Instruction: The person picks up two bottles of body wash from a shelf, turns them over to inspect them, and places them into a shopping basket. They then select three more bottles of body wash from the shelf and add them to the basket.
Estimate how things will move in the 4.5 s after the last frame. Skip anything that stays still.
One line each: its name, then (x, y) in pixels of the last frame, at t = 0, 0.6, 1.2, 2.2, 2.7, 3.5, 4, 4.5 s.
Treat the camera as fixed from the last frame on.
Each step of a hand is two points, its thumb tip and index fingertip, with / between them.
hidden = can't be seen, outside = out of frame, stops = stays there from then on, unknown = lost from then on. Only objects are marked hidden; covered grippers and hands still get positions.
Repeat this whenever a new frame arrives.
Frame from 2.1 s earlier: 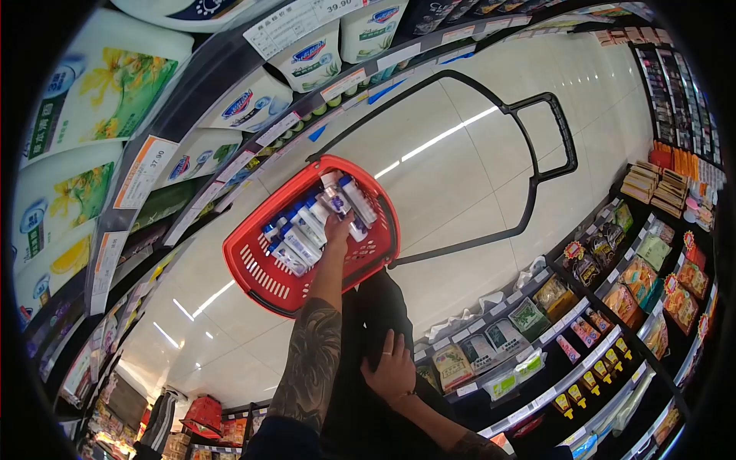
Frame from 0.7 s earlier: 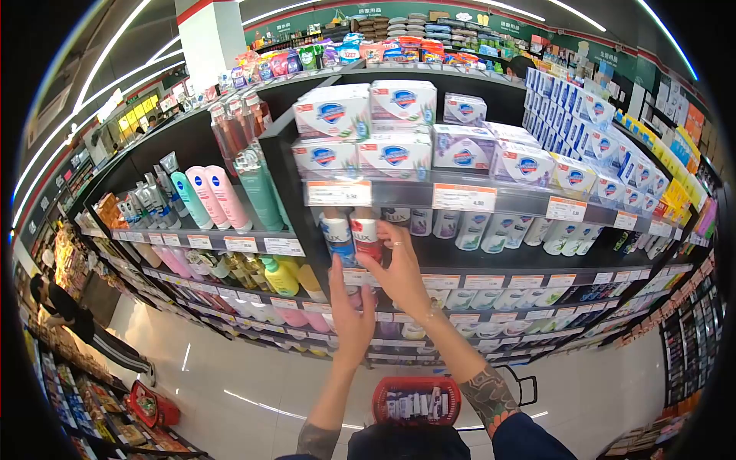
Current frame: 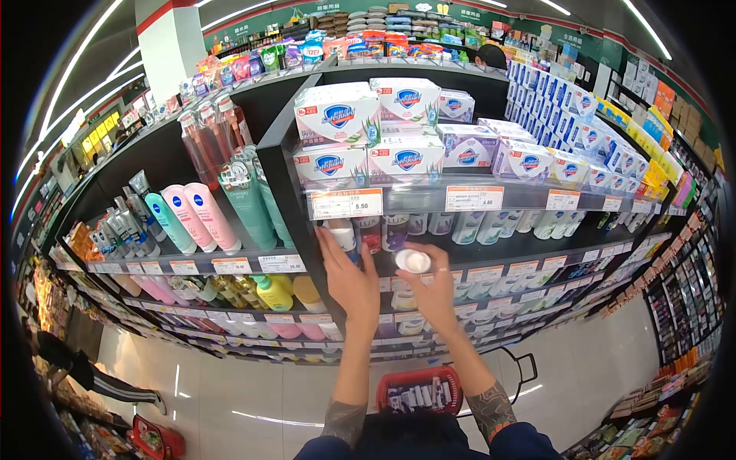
red and white LUX body wash bottle: (412, 262) (460, 341) (441, 405) (453, 388) (456, 386) stops
blue and white LUX body wash bottle: (342, 239) (375, 284) (410, 409) (422, 388) stops
left hand: (362, 247)/(326, 230) (385, 287)/(370, 275) (421, 408)/(417, 403) (436, 394)/(429, 383) (441, 392)/(433, 381) (445, 393)/(434, 381) unknown
right hand: (400, 271)/(418, 247) (461, 341)/(474, 320) (441, 395)/(440, 390) (454, 378)/(450, 371) (463, 372)/(454, 366) stops

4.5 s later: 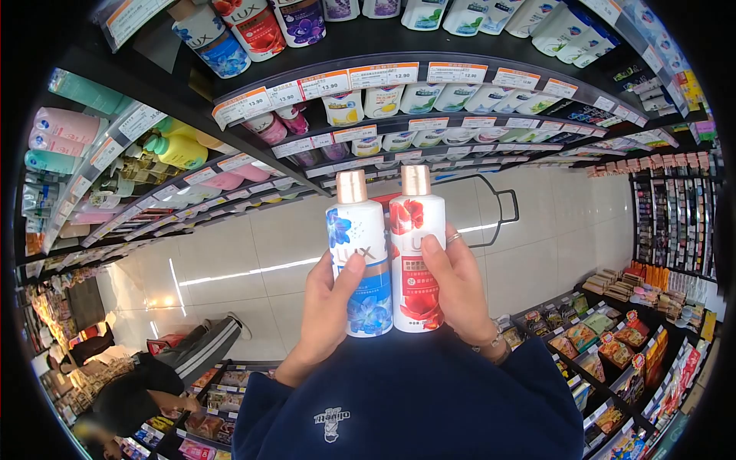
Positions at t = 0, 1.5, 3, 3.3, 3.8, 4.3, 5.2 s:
red and white LUX body wash bottle: (417, 255) (420, 255) (451, 257) (450, 255) (454, 249) (463, 241) (442, 240)
blue and white LUX body wash bottle: (361, 261) (342, 261) (331, 312) (331, 306) (317, 295) (308, 289) (328, 284)
left hand: (360, 259)/(363, 241) (365, 269)/(355, 237) (284, 315)/(373, 311) (274, 316)/(377, 300) (261, 301)/(366, 284) (251, 295)/(345, 266) (280, 282)/(370, 228)
right hand: (428, 240)/(413, 218) (409, 256)/(408, 223) (480, 199)/(406, 250) (477, 195)/(403, 246) (470, 201)/(414, 249) (476, 194)/(430, 239) (461, 187)/(405, 216)

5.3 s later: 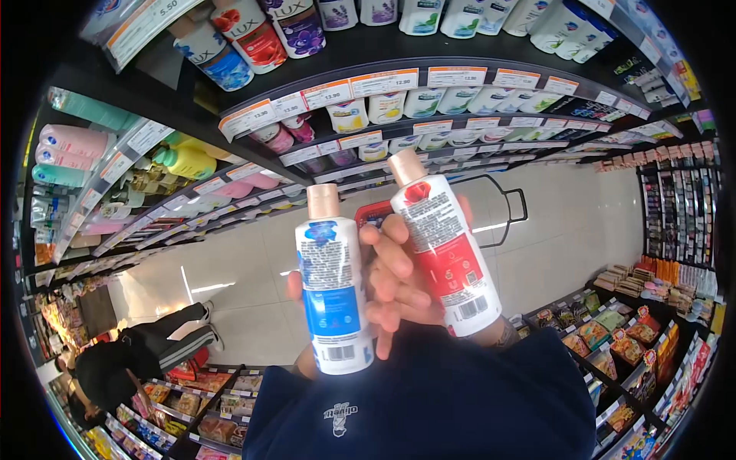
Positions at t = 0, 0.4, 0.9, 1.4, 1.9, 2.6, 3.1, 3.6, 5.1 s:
red and white LUX body wash bottle: (446, 246) (451, 257) (441, 268) (421, 256) (339, 275) (334, 271) (393, 268) (415, 260) (413, 224)
blue and white LUX body wash bottle: (333, 287) (338, 295) (335, 302) (311, 274) (299, 281) (313, 279) (370, 275) (396, 264) (396, 230)
left hand: (291, 277)/(375, 229) (289, 289)/(377, 239) (290, 292)/(376, 254) (284, 262)/(314, 232) (294, 284)/(287, 250) (330, 279)/(313, 253) (380, 264)/(377, 258) (408, 257)/(398, 250) (415, 256)/(412, 253)
right hand: (470, 195)/(414, 228) (471, 204)/(414, 252) (466, 215)/(405, 264) (440, 223)/(397, 233) (338, 265)/(343, 242) (338, 266)/(346, 237) (389, 258)/(389, 247) (432, 286)/(442, 283) (441, 268)/(442, 269)

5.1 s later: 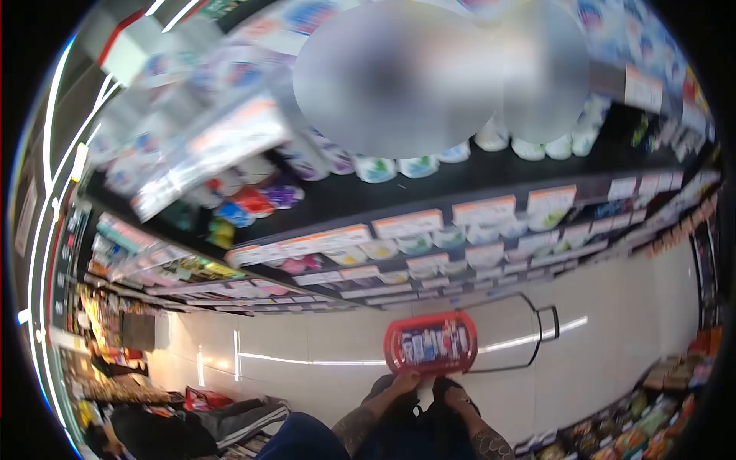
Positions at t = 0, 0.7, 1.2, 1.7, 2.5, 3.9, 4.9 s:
red and white LUX body wash bottle: (246, 197) (246, 197) (246, 197) (246, 197) (247, 193) (203, 349) (260, 401)
purple and white LUX body wash bottle: (276, 189) (276, 189) (276, 189) (276, 189) (277, 193) hidden (283, 408)
left hand: (421, 377)/(420, 374) (324, 383)/(324, 384) (314, 378)/(316, 378) (318, 370)/(321, 370) (313, 393)/(315, 393) (228, 337)/(252, 319) (223, 397)/(271, 395)
right hand: (446, 392)/(449, 392) (343, 320)/(342, 312) (306, 323)/(305, 310) (243, 269)/(224, 252) (209, 193)/(222, 170) (159, 351)/(149, 349) (208, 225)/(218, 203)

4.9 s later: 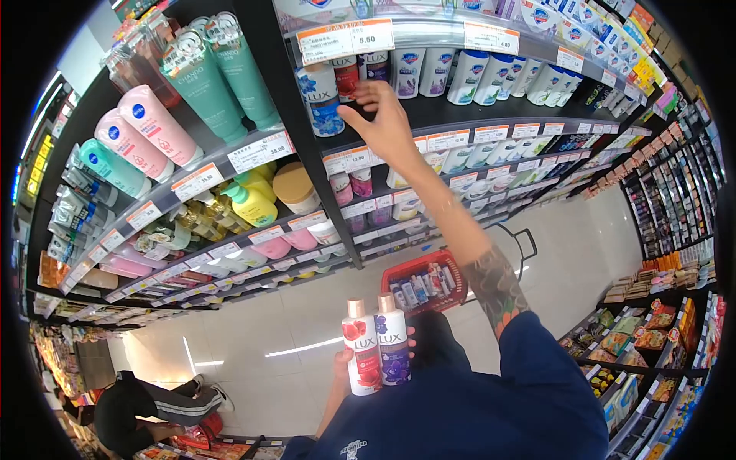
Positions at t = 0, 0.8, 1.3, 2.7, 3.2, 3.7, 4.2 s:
red and white LUX body wash bottle: (362, 350) (329, 335) (349, 345) (350, 355) (338, 348) (342, 349) (352, 353)
purple and white LUX body wash bottle: (392, 344) (360, 323) (384, 334) (387, 345) (380, 337) (381, 336) (391, 334)
blue and white LUX body wash bottle: (321, 100) (412, 231) (414, 312) (420, 327) (413, 315) (411, 315) (419, 312)
left hand: (350, 350)/(398, 320) (304, 329)/(351, 292) (312, 345)/(348, 320) (313, 351)/(350, 326) (308, 349)/(335, 318) (309, 352)/(339, 317) (316, 357)/(345, 321)
right hand: (343, 107)/(361, 86) (411, 232)/(417, 208) (416, 304)/(411, 295) (421, 319)/(414, 309) (418, 313)/(408, 295) (411, 316)/(408, 295) (419, 314)/(417, 293)

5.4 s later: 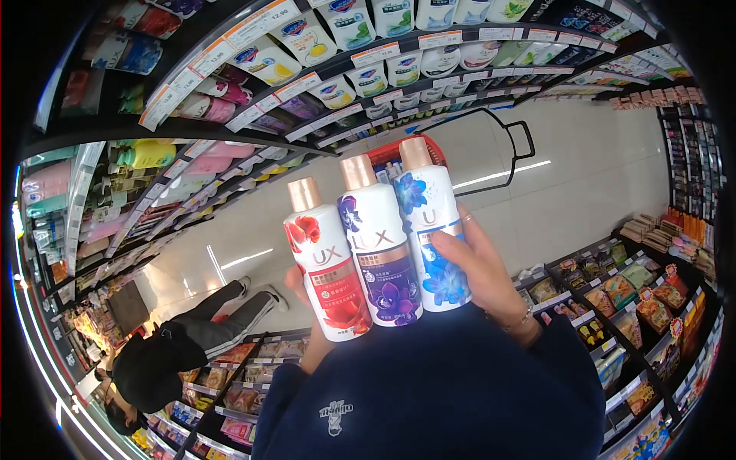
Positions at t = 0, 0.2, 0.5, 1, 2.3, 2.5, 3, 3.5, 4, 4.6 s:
red and white LUX body wash bottle: (328, 266) (335, 263) (342, 259) hidden (358, 272) (359, 275) (361, 274) (363, 273) (365, 272) (372, 266)
purple and white LUX body wash bottle: (381, 248) (387, 240) (396, 236) hidden (416, 250) (415, 252) (418, 250) (421, 248) (424, 246) (427, 241)
blue and white LUX body wash bottle: (435, 231) (443, 222) (461, 221) (481, 221) (481, 237) (482, 237) (482, 232) (486, 225) (486, 223) hidden
left hand: (278, 271)/(327, 216) (284, 267)/(333, 212) (296, 261)/(343, 205) unknown
right hand: (436, 235)/(427, 201) (446, 225)/(431, 197) (471, 222)/(449, 192) (490, 231)/(465, 195) (494, 245)/(470, 199) (495, 249)/(470, 200) (479, 271)/(471, 195) (477, 269)/(476, 189) (478, 266)/(476, 185) unknown

